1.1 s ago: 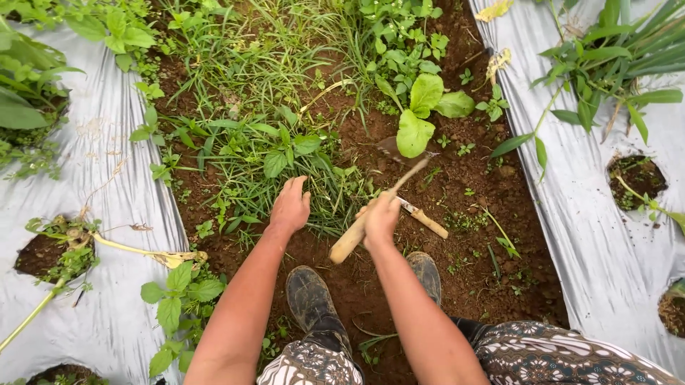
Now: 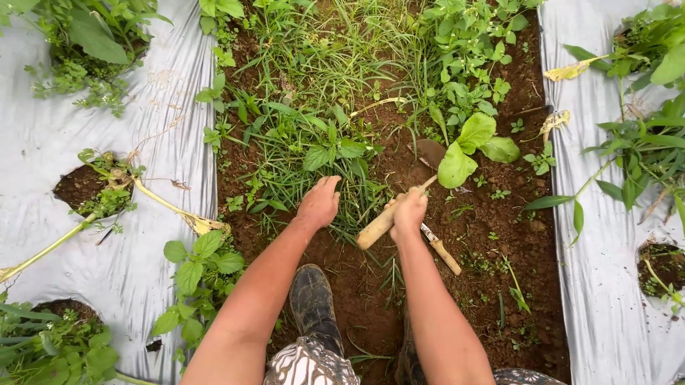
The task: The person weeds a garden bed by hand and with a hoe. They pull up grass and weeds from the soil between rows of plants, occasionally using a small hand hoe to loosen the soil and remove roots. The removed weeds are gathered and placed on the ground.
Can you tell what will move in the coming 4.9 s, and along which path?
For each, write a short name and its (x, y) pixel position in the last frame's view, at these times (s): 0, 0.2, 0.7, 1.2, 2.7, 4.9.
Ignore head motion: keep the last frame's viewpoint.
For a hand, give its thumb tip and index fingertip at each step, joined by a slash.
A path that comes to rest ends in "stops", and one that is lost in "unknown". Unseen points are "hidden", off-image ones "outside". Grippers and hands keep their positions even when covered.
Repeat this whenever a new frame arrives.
small hand hoe with wooden handle: (409, 197) (380, 201) (384, 180) (394, 159) (411, 117) (408, 63)
left hand: (336, 193)/(339, 179) (339, 191)/(339, 178) (339, 190)/(338, 179) (338, 189)/(338, 178) (339, 176)/(337, 176) unknown
right hand: (414, 193)/(404, 194) (382, 198)/(374, 202) (389, 174)/(383, 177) (397, 152)/(388, 156) (408, 116)/(402, 122) (404, 61)/(401, 66)

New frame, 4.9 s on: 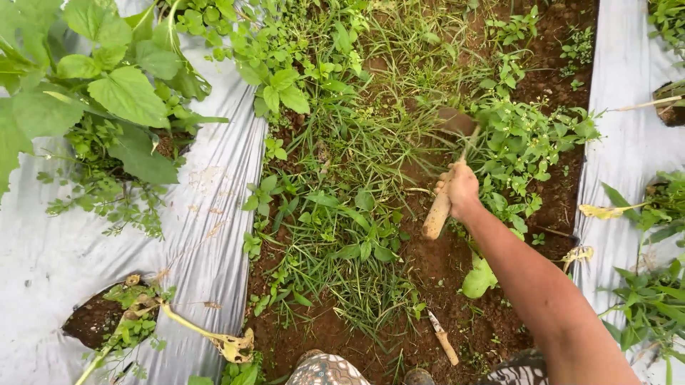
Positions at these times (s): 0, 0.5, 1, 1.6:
small hand hoe with wooden handle: (457, 169) (463, 167) (452, 174) (444, 177)

